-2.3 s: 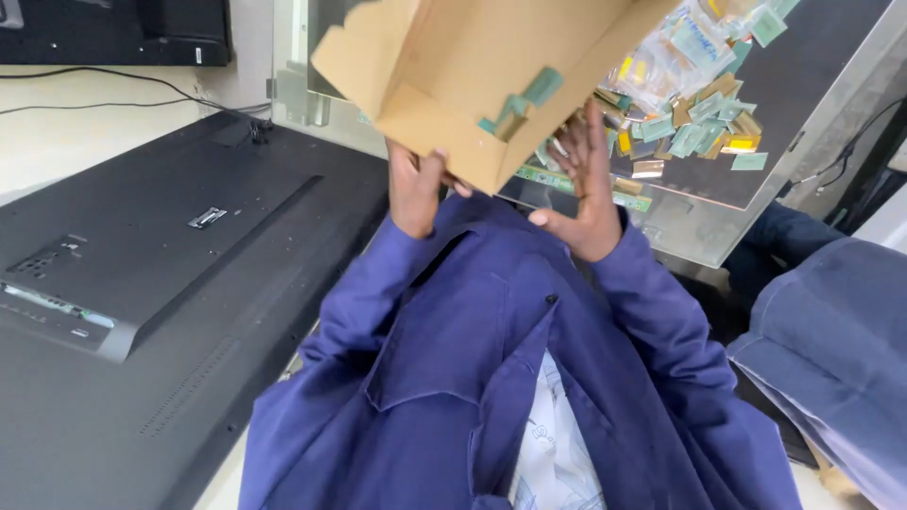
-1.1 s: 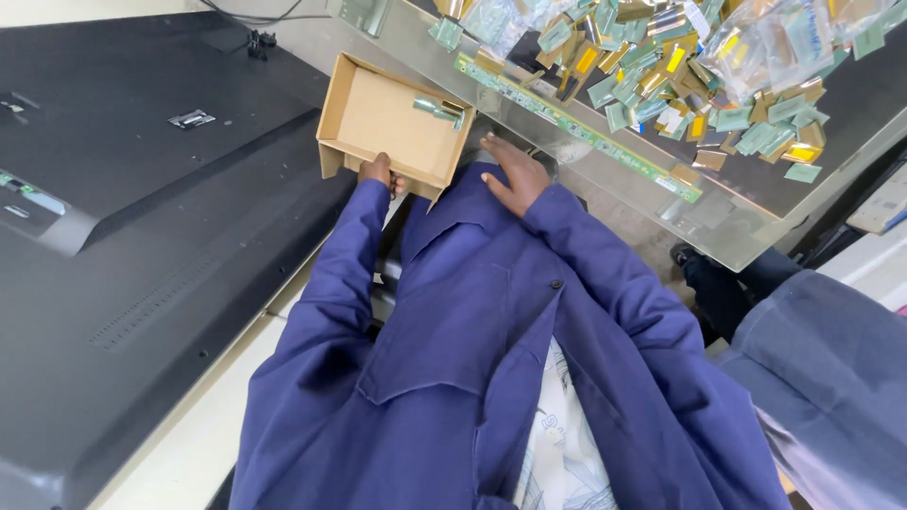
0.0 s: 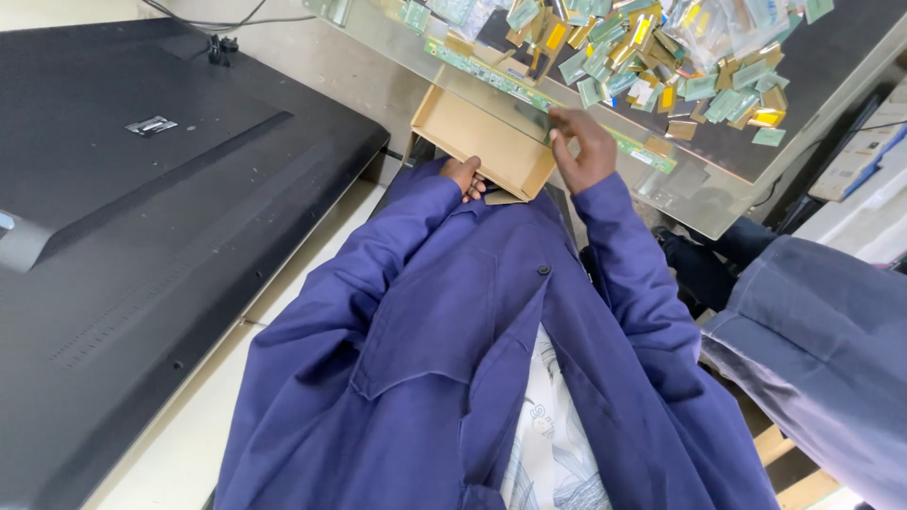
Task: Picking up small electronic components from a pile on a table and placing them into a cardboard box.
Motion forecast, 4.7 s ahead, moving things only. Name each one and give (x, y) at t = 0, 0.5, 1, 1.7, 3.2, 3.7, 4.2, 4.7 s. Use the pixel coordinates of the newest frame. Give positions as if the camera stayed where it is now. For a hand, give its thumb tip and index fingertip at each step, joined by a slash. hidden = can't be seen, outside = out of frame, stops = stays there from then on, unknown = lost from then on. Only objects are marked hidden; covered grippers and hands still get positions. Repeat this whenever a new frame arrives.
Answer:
small clear plastic bag: (461, 14) (461, 14) (461, 14) (461, 14) (461, 14) (461, 14) (461, 14) (483, 17)
right hand: (552, 130)/(551, 109) (525, 58)/(538, 6) (500, 147)/(490, 117) (536, 133)/(560, 88) (530, 131)/(537, 97) (492, 158)/(492, 132) (491, 25)/outside (476, 78)/(465, 40)

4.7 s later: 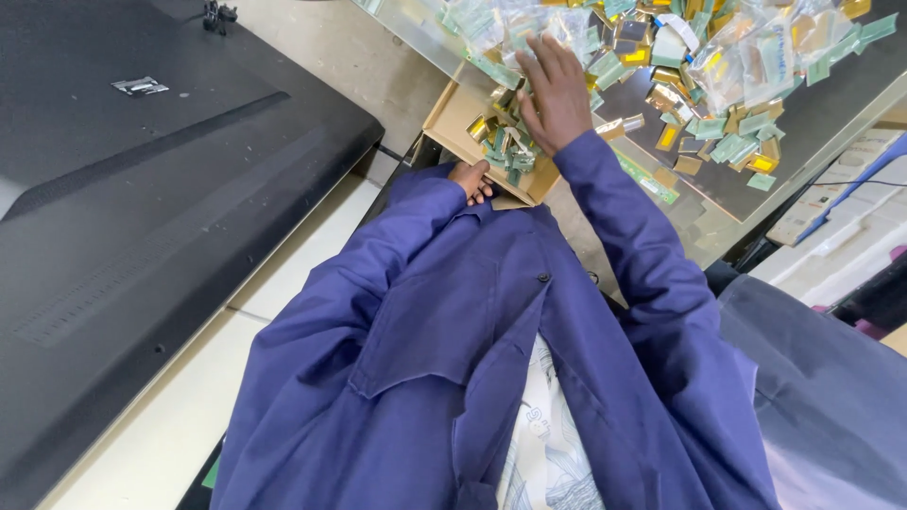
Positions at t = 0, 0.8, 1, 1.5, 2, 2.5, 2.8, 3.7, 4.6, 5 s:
cardboard box: (493, 142) (488, 139) (487, 139) (492, 138) (493, 139) (494, 137) (496, 132) (474, 134) (482, 135) (487, 134)
small clear plastic bag: (527, 31) (536, 69) (532, 81) (525, 96) (481, 118) (477, 117) (475, 117) (441, 124) (454, 117) (455, 116)
right hand: (522, 90)/(519, 52) (508, 147)/(481, 116) (511, 172)/(482, 149) (512, 181)/(505, 135) (546, 169)/(548, 137) (524, 184)/(521, 153) (524, 171)/(535, 130) (450, 113)/(440, 62) (482, 120)/(488, 77) (483, 171)/(476, 145)

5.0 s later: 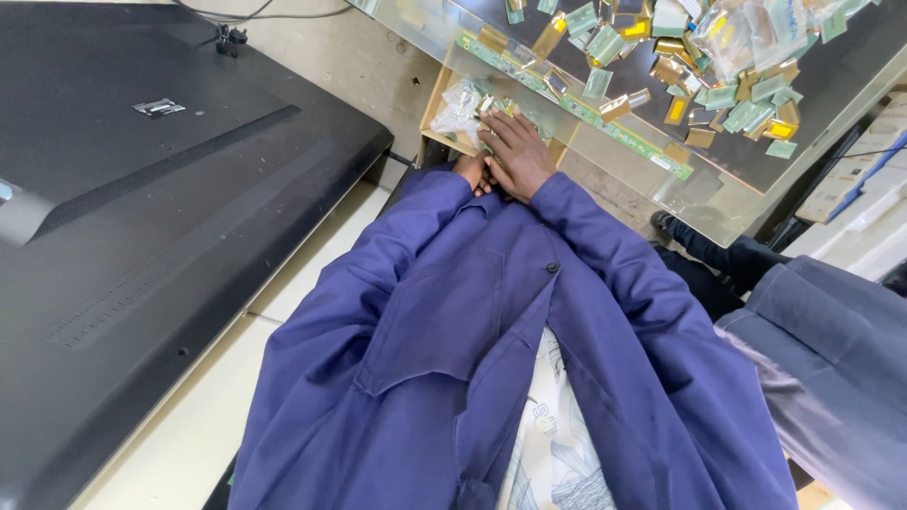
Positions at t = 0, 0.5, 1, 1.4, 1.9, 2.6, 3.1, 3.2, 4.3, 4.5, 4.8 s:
cardboard box: (489, 123) (497, 121) (500, 126) (497, 124) (509, 131) stops
small clear plastic bag: (456, 109) (466, 109) (467, 107) (470, 106) (473, 109) (479, 109) hidden hidden hidden hidden hidden
clear plastic bag with blue print: (777, 24) (777, 24) (777, 24) (777, 24) (701, 48) (612, 77) (534, 110) (529, 116) hidden hidden hidden
clear plastic bag of yellow components: (730, 38) (730, 38) (730, 38) (730, 38) (724, 35) (631, 41) (609, 60) (609, 60) (525, 88) stops
left hand: (486, 148)/(494, 171) (499, 158)/(500, 174) (496, 155)/(499, 174) (495, 155)/(499, 174) (499, 158)/(501, 175) (505, 157)/(507, 175) stops
right hand: (485, 156)/(477, 131) (502, 161)/(506, 122) (522, 78)/(543, 27) (503, 128)/(508, 85) (699, 64)/(759, 17) (580, 132)/(597, 67) (527, 161)/(526, 126) (542, 150)/(540, 117) (540, 129)/(549, 90) (536, 145)/(538, 109) (566, 127)/(580, 90)

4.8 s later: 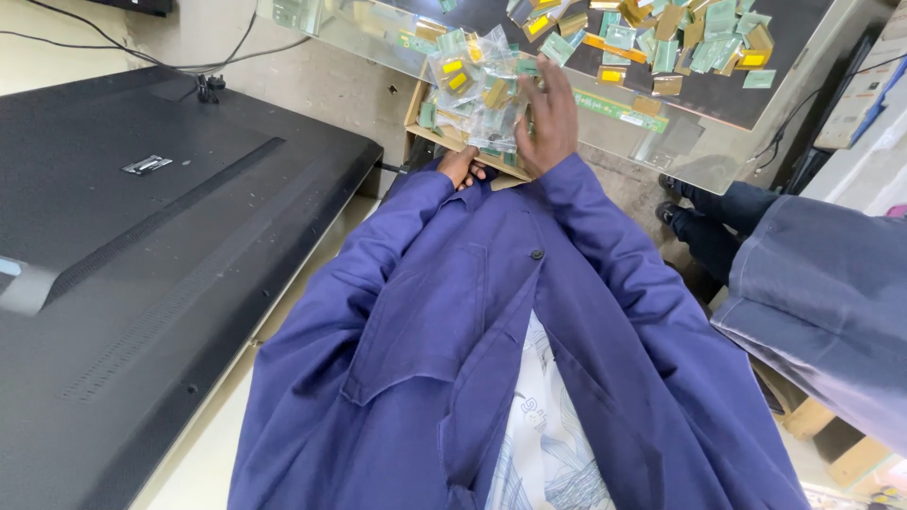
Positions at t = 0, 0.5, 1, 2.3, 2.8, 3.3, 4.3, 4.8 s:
clear plastic bag of yellow components: (472, 82) (463, 89) (465, 86) (466, 81) (458, 75) (448, 80) (459, 112) (469, 117)
right hand: (522, 110)/(523, 71) (488, 140)/(493, 97) (496, 170)/(492, 138) (485, 155)/(472, 128) (467, 120)/(447, 87) (454, 100)/(447, 56) (463, 150)/(455, 126) (503, 91)/(503, 43)

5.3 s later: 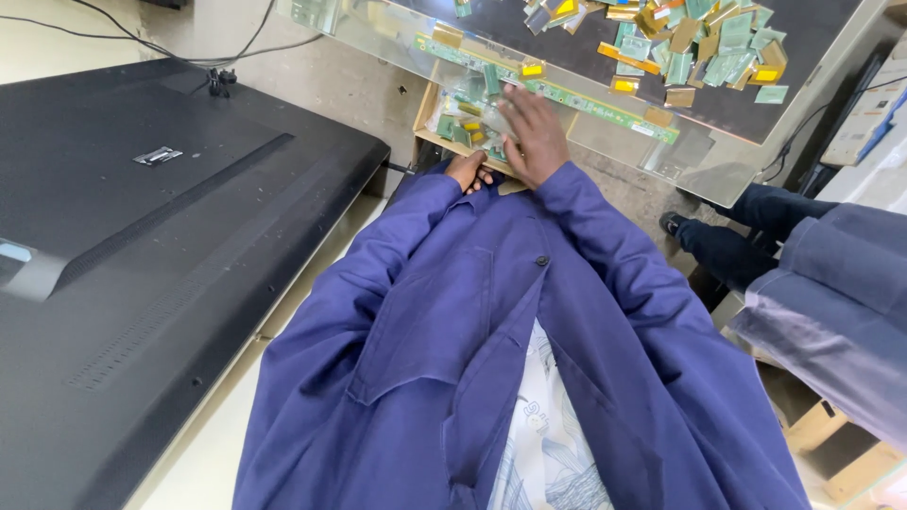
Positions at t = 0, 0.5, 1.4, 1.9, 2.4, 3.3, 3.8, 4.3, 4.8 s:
cardboard box: (485, 125) (487, 122) (486, 123) (486, 125) (488, 126) (514, 129) (511, 132) (515, 133) (510, 125)
clear plastic bag of yellow components: (479, 120) (485, 122) (487, 127) (480, 129) (489, 133) (519, 131) stops
pile of green and gold electronic components: (701, 42) (701, 42) (701, 42) (701, 42) (701, 42) (691, 42) (615, 36) (604, 45) (580, 49)
left hand: (485, 154)/(491, 172) (486, 155)/(493, 172) (486, 154)/(492, 172) (484, 154)/(489, 167) (487, 159)/(490, 173) (504, 156)/(506, 172) stops
right hand: (503, 133)/(498, 101) (509, 141)/(515, 104) (515, 149)/(518, 107) (478, 152)/(472, 107) (507, 167)/(507, 143) (763, 60)/(802, 39) (612, 84)/(623, 37) (643, 44)/outside (573, 110)/(566, 60)

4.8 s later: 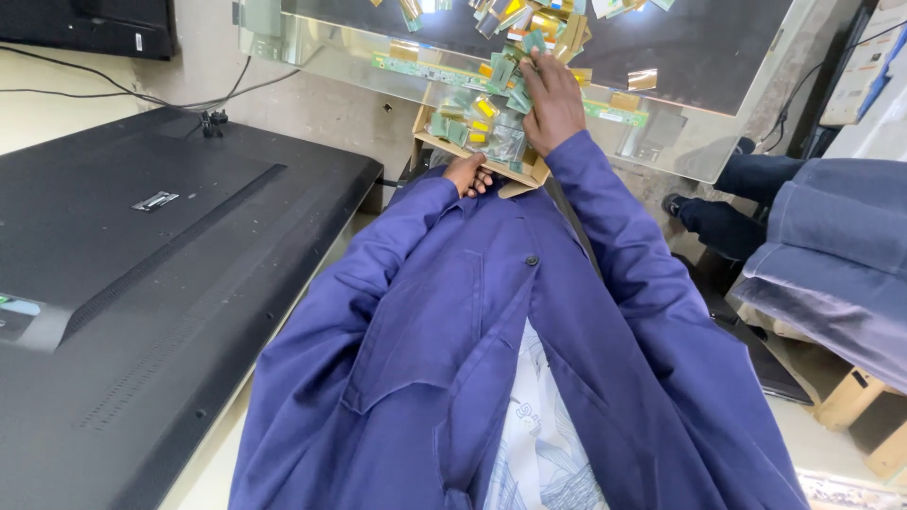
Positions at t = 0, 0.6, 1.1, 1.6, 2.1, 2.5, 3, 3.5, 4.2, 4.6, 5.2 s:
pile of green and gold electronic components: (531, 50) (543, 68) (532, 74) (532, 69) (530, 65) (539, 65) (524, 65) (524, 76) stops
right hand: (537, 109)/(522, 62) (514, 157)/(501, 123) (527, 172)/(532, 120) (511, 154)/(493, 102) (522, 127)/(514, 66) (509, 169)/(488, 128) (540, 92)/(541, 39) (521, 124)/(516, 87) (476, 143)/(479, 143) (484, 134)/(484, 141) (498, 137)/(497, 138)

